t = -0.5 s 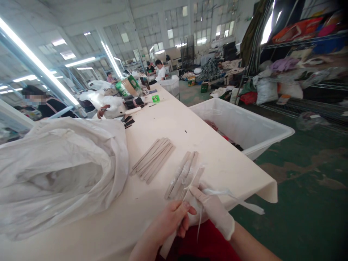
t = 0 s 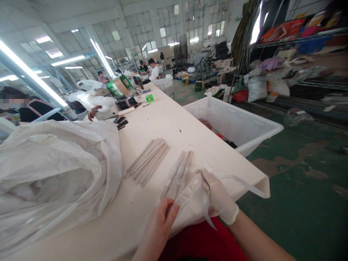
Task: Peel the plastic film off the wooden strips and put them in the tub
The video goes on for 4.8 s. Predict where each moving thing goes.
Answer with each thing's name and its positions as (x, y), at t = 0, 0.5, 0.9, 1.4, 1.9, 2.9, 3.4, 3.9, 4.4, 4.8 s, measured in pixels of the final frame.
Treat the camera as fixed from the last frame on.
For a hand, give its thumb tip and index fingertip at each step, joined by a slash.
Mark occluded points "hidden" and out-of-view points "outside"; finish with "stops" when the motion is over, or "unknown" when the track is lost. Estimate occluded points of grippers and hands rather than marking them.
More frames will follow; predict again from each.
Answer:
flat wooden strip: (187, 193) (185, 167) hidden hidden hidden hidden hidden hidden hidden hidden
flat wooden strip: hidden hidden hidden hidden hidden (185, 192) (192, 183) (196, 174) (185, 161) hidden
bunch of long plastic film strips: (207, 191) (209, 187) (210, 183) (200, 195) (206, 182) (219, 177) (217, 178) (216, 179) (214, 181) (209, 180)
left hand: (178, 202)/(179, 208) (177, 180)/(179, 174) (208, 198)/(197, 186) (187, 174)/(189, 182) (154, 169)/(157, 169) (167, 210)/(173, 211) (177, 199)/(176, 187) (182, 193)/(182, 196) (178, 172)/(179, 175) (194, 179)/(194, 182)

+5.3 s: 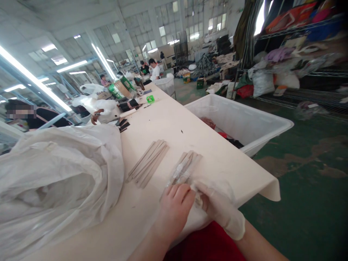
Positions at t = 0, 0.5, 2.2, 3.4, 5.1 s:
flat wooden strip: hidden hidden (179, 212) (180, 225) (191, 195)
bunch of long plastic film strips: (209, 188) (207, 190) (220, 188) (202, 194) hidden
left hand: (189, 199)/(196, 198) (186, 188)/(184, 187) (165, 232)/(166, 241) (163, 242)/(160, 251) (177, 207)/(178, 214)
right hand: (197, 180)/(193, 187) (189, 184)/(190, 189) (198, 178)/(198, 186) (196, 183)/(200, 198) (194, 186)/(177, 187)

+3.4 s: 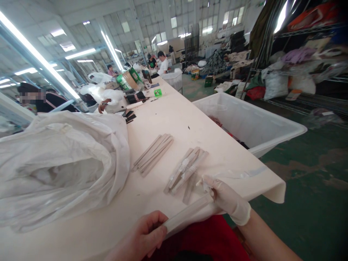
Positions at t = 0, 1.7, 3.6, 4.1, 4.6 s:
flat wooden strip: (186, 213) (198, 187) hidden hidden hidden
left hand: (171, 226)/(166, 234) (184, 196)/(184, 203) (72, 184)/(70, 182) (51, 189)/(57, 194) (43, 224)/(50, 224)
right hand: (204, 175)/(206, 190) (203, 177)/(184, 178) unknown

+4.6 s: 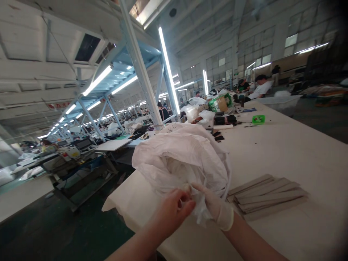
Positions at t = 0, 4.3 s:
wad of clear plastic film: (199, 205) outside
right hand: (189, 183)/(189, 187) outside

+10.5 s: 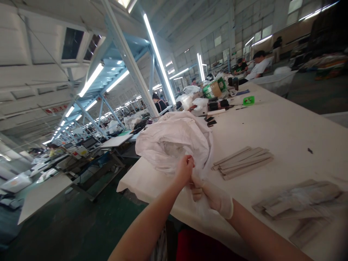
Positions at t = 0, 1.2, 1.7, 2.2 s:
wad of clear plastic film: (199, 192) (231, 191) (223, 203) (209, 194)
left hand: (191, 159)/(194, 160) (189, 166)/(190, 168) (179, 161)/(179, 167) (206, 199)/(198, 206)

